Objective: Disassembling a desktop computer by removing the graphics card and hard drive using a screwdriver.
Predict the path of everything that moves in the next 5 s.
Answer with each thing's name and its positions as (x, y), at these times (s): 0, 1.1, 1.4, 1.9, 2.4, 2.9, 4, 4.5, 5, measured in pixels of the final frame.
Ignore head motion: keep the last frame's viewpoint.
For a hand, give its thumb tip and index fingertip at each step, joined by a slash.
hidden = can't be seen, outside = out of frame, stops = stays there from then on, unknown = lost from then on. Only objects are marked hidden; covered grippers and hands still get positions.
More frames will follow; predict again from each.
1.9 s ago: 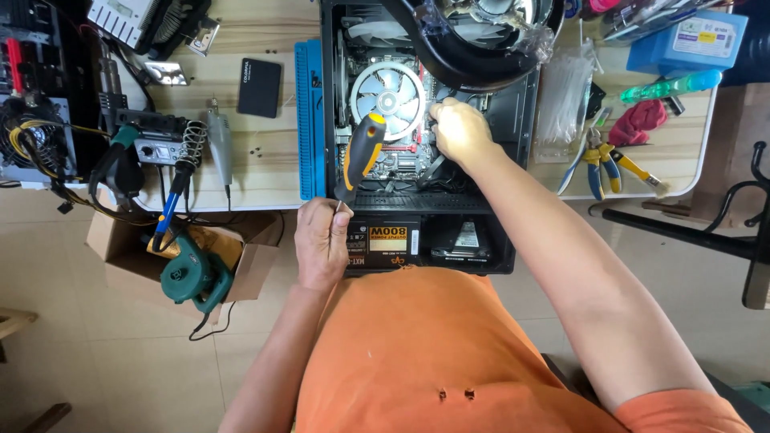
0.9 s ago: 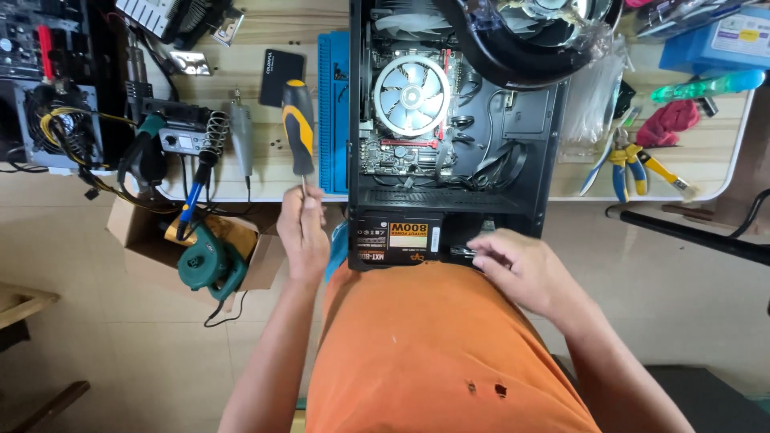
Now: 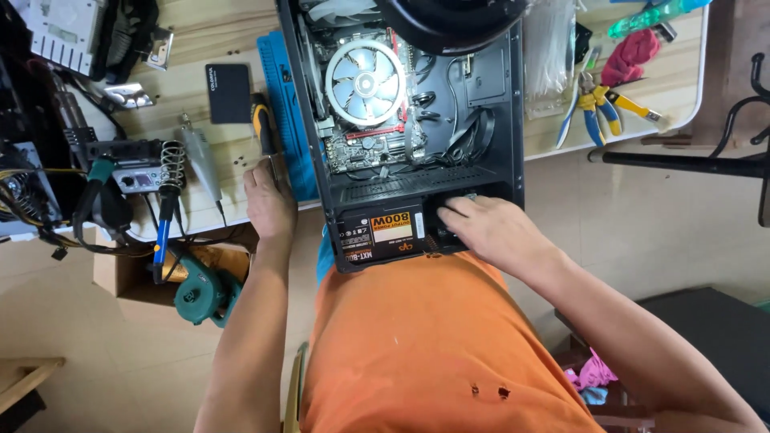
black Kingston SSD: (450, 224) (485, 218) (504, 220) (516, 216) (518, 211) (519, 211) (523, 217) (520, 225) (526, 237)
left hand: (280, 181)/(268, 162) (442, 224)/(451, 209) (459, 200)/(455, 201) (461, 187)/(447, 193) (457, 188)/(444, 191) (462, 194)/(459, 191) (470, 190)/(457, 188) (482, 190)/(468, 187) (463, 198)/(463, 197)
right hand: (450, 222)/(447, 216) (506, 226)/(492, 223) (517, 229)/(507, 227) (525, 225)/(513, 223) (535, 215)/(517, 216) (540, 216)/(519, 216) (539, 222)/(524, 222) (536, 232)/(510, 227) (552, 246)/(524, 242)

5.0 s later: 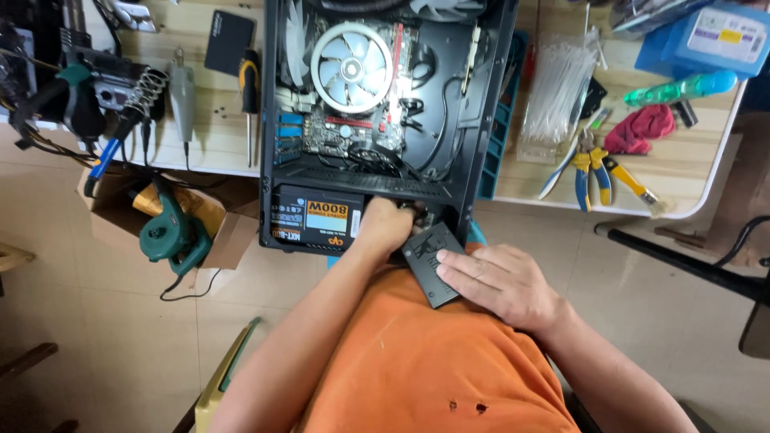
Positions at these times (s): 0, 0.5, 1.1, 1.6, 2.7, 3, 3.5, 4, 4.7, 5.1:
black Kingston SSD: (436, 263) (549, 135) (534, 121) (534, 127) stops
silver 3.5-inch hard drive: (418, 231) (418, 231) (418, 231) (418, 231) (420, 243) (437, 249) (434, 266) (433, 273) (433, 289) (436, 291)
left hand: (418, 215)/(421, 215) (411, 219)/(405, 220) (443, 250)/(401, 225) (448, 244)/(395, 204) (390, 256)/(381, 227) (381, 242)/(387, 213) (402, 208)/(416, 211) (408, 226)/(424, 208) (419, 235)/(429, 229) (417, 229)/(423, 228)
right hand: (468, 285)/(445, 272) (553, 157)/(559, 137) (523, 157)/(541, 127) (491, 222)/(491, 204) (445, 273)/(434, 254) (459, 272)/(454, 260) (465, 307)/(454, 286) (468, 322)/(470, 265) (452, 323)/(466, 273) (458, 322)/(470, 272)

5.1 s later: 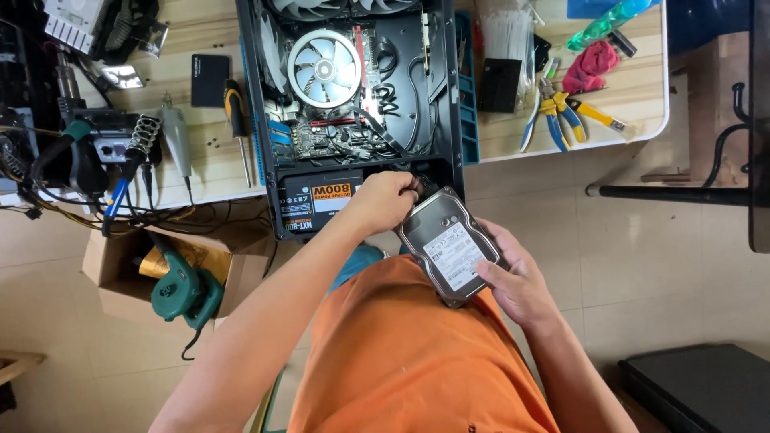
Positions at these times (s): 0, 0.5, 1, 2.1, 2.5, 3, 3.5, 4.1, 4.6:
silver 3.5-inch hard drive: (449, 245) (448, 241) (456, 235) (534, 80) (517, 33) (509, 27) (493, 21) stops
left hand: (416, 195)/(421, 195) (428, 184)/(423, 198) (420, 186)/(418, 199) (407, 188)/(403, 189) (384, 213)/(386, 199) (309, 175)/(314, 155) (296, 173)/(294, 154) (259, 166)/(244, 159) (253, 156)/(246, 163)
right hand: (476, 262)/(475, 219) (477, 255)/(477, 210) (480, 243)/(475, 204) (553, 88)/(557, 70) (535, 37)/(545, 21) (516, 51)/(530, 41) (366, 116)/(357, 109) (354, 144)/(357, 143) (366, 139)/(362, 138)

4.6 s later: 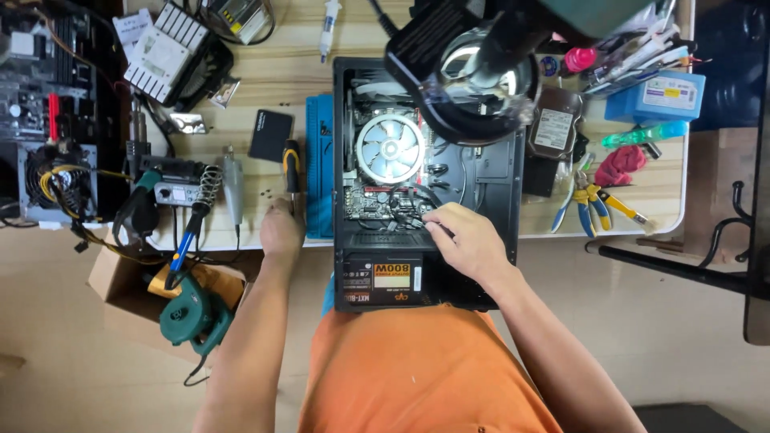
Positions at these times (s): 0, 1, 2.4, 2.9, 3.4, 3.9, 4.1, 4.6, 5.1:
black and yellow screwdriver: (292, 180) (455, 251) (556, 378) (436, 364) (478, 215) (463, 201) (445, 218) (449, 209) (427, 268)
left hand: (298, 207)/(289, 212) (395, 281)/(402, 270) outside/(501, 430) (415, 372)/(417, 327) (355, 241)/(329, 199) (345, 228)/(328, 194) (345, 226)/(340, 197) (344, 228)/(344, 202) (408, 282)/(413, 257)
right hand: (429, 226)/(423, 222) (467, 254)/(440, 219) (570, 391)/(580, 375) (445, 381)/(446, 345) (480, 231)/(503, 202) (463, 213)/(478, 199) (453, 227)/(462, 209) (452, 219)/(459, 203) (454, 260)/(439, 242)

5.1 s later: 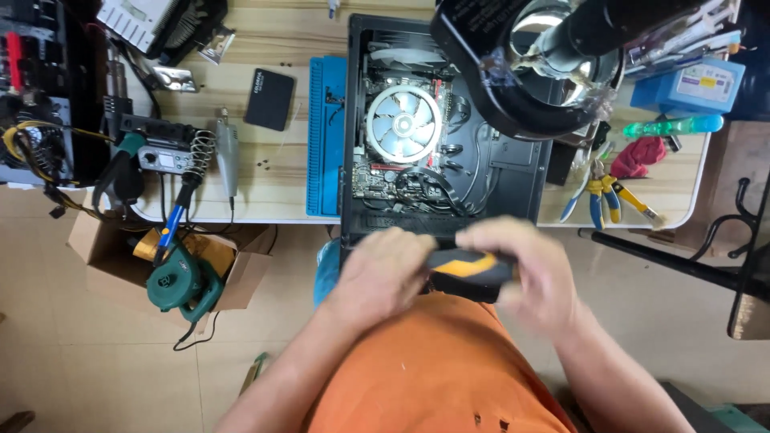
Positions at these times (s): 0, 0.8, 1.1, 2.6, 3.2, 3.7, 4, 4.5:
black and yellow screwdriver: (455, 263) (406, 260) (407, 260) (414, 257) (506, 210) (469, 210) (473, 196) (472, 195)
left hand: (426, 272)/(434, 246) (389, 257)/(387, 250) (390, 258)/(386, 252) (396, 262)/(394, 246) (410, 242)/(410, 212) (439, 212)/(421, 187) (435, 211)/(424, 209) (434, 212)/(425, 210)
right hand: (491, 261)/(472, 238) (433, 159)/(453, 141) (433, 158)/(452, 152) (417, 278)/(417, 244) (515, 231)/(524, 202) (473, 218)/(478, 201) (476, 209)/(481, 189) (475, 209)/(480, 185)

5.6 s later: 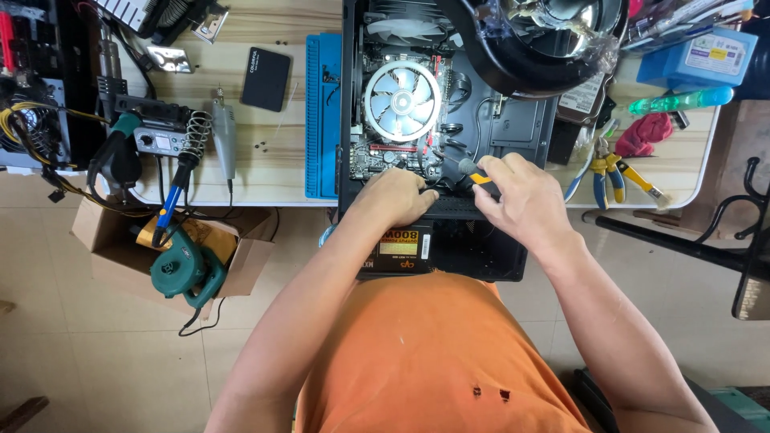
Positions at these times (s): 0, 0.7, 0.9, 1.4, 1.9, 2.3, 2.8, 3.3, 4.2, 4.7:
black and yellow screwdriver: (473, 172) (449, 169) (453, 165) (466, 152) (466, 157) (478, 152) (471, 156) (473, 151) (488, 159) (512, 187)
left hand: (433, 191)/(424, 189) (432, 192)/(425, 189) (433, 192)/(425, 190) (436, 191)/(426, 182) (438, 197)/(427, 169) (432, 191)/(429, 187) (429, 182)/(414, 181) (407, 191)/(399, 175) (426, 178)/(399, 168) (423, 174)/(428, 160)
right hand: (475, 187)/(480, 162) (453, 178)/(463, 168) (457, 176)/(465, 149) (455, 159)/(474, 106) (461, 165)/(476, 115) (473, 156)/(492, 110) (463, 167)/(478, 113) (471, 158)/(487, 113) (504, 174)/(493, 153) (548, 208)/(543, 182)

